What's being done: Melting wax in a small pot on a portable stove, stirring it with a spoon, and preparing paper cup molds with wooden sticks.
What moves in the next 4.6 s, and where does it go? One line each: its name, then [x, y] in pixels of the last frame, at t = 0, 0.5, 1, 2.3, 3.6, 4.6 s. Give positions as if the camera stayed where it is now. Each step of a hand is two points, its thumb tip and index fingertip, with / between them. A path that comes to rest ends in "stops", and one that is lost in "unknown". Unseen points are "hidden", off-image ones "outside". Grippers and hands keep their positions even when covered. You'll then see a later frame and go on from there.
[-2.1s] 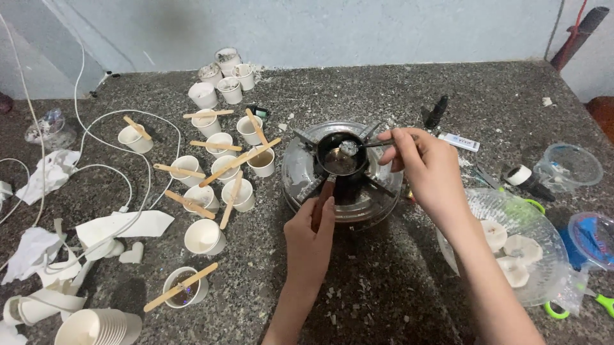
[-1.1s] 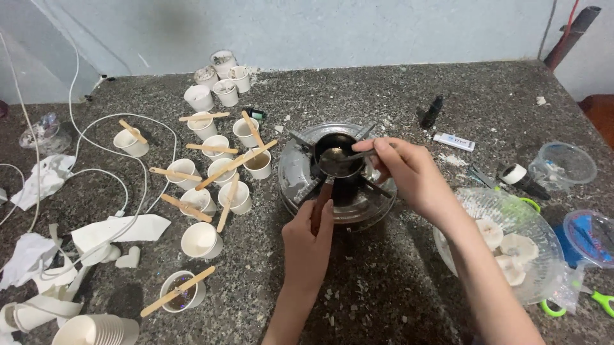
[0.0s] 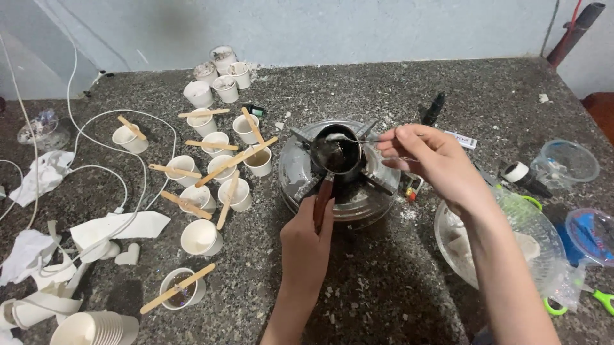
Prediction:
metal spoon: [363, 141] [371, 153] [366, 161] [370, 161] [376, 141] [370, 157]
left hand: [332, 208]/[328, 200] [337, 210]/[328, 205] [333, 209]/[322, 201] [329, 201]/[326, 223] [335, 209]/[330, 209] [335, 211]/[329, 206]
right hand: [397, 131]/[377, 139] [395, 138]/[384, 144] [388, 154]/[380, 168] [351, 274]/[343, 262] [407, 122]/[387, 128] [397, 150]/[383, 154]

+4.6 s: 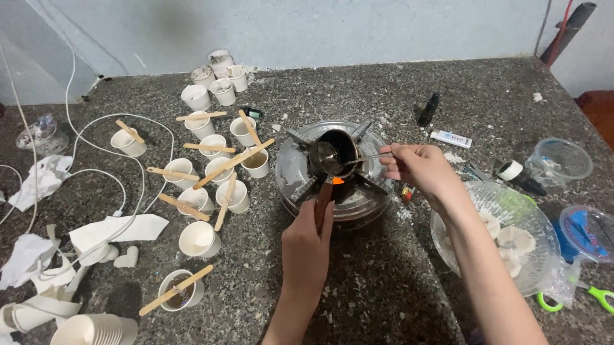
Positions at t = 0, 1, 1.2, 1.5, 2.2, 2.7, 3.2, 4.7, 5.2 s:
metal spoon: [366, 158] [372, 147] [369, 155] [362, 157] [363, 143] [362, 139] [367, 138] [360, 153] [371, 148]
right hand: [392, 150]/[379, 155] [400, 127]/[385, 134] [401, 136]/[384, 146] [388, 148]/[375, 151] [391, 132]/[375, 133] [393, 134]/[376, 132] [395, 133]/[383, 131] [370, 151]/[361, 147] [395, 132]/[382, 139]

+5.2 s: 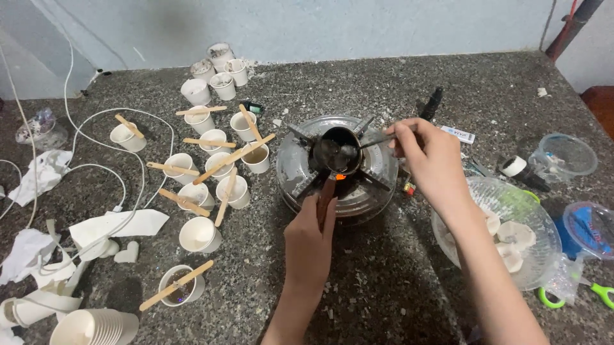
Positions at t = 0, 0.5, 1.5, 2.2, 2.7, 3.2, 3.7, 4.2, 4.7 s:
metal spoon: [372, 143] [366, 153] [368, 155] [361, 158] [367, 149] [363, 158] [370, 141] stops
left hand: [334, 206]/[328, 200] [335, 207]/[326, 198] [334, 207]/[325, 197] [331, 205]/[323, 197] [330, 204]/[323, 195] [331, 205]/[324, 198] [331, 205]/[323, 196] [329, 201]/[331, 202] [324, 189]/[331, 202]
right hand: [398, 126]/[384, 134] [392, 144]/[379, 147] [390, 148]/[378, 150] [382, 155]/[371, 159] [385, 148]/[376, 146] [383, 151]/[377, 163] [390, 136]/[382, 137] [379, 140]/[366, 140] [380, 135]/[367, 141]

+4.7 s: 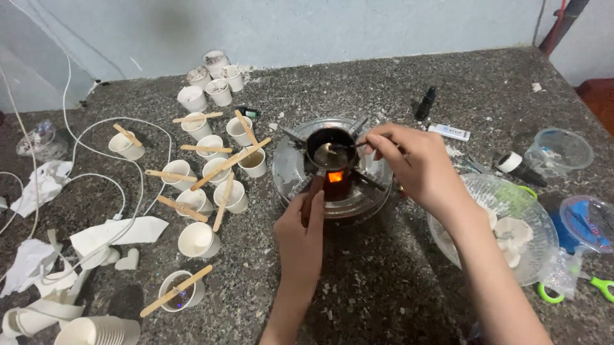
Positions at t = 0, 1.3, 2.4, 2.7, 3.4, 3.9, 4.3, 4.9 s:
left hand: [319, 190]/[326, 203] [318, 182]/[323, 213] [319, 184]/[322, 216] [319, 184]/[321, 209] [324, 196]/[322, 199] [322, 193]/[321, 200] [320, 192]/[321, 203] [314, 187]/[324, 209]
right hand: [371, 135]/[359, 141] [364, 134]/[361, 149] [373, 130]/[367, 146] [380, 124]/[368, 138] [385, 138]/[366, 144] [386, 123]/[368, 130] [374, 134]/[358, 134] [374, 129]/[365, 144]

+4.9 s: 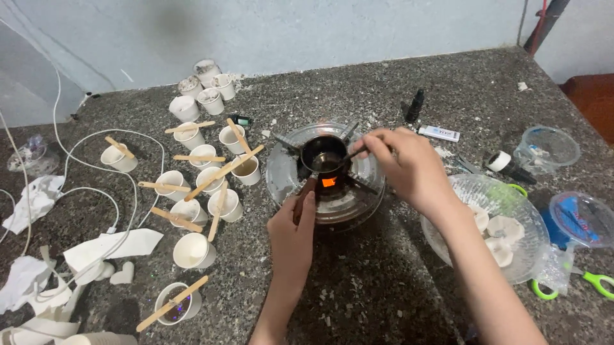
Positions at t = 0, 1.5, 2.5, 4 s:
metal spoon: [354, 153] [354, 145] [365, 144] [354, 140]
left hand: [307, 194]/[318, 215] [317, 199]/[320, 217] [322, 207]/[316, 212] [317, 203]/[317, 204]
right hand: [364, 135]/[356, 149] [368, 133]/[355, 143] [388, 124]/[372, 135] [369, 133]/[355, 137]

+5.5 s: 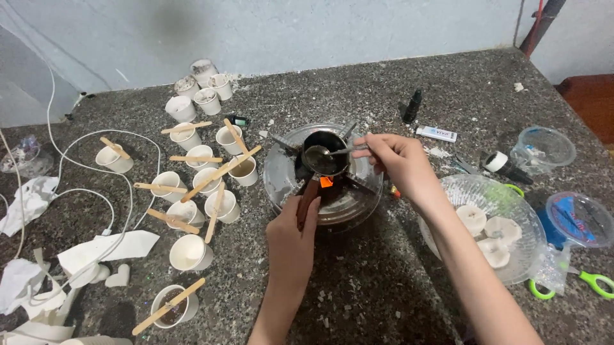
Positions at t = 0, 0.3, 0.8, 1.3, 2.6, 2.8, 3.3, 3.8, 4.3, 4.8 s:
left hand: [317, 204]/[315, 205] [317, 204]/[314, 203] [316, 202]/[316, 205] [310, 197]/[313, 218] [313, 199]/[320, 209] stops
right hand: [369, 135]/[352, 146] [369, 132]/[358, 138] [366, 135]/[352, 139] [361, 140]/[351, 147] [367, 138]/[357, 145] [370, 135]/[360, 144] [368, 133]/[355, 143] [383, 130]/[369, 147] [370, 135]/[362, 135] [370, 131]/[355, 144]

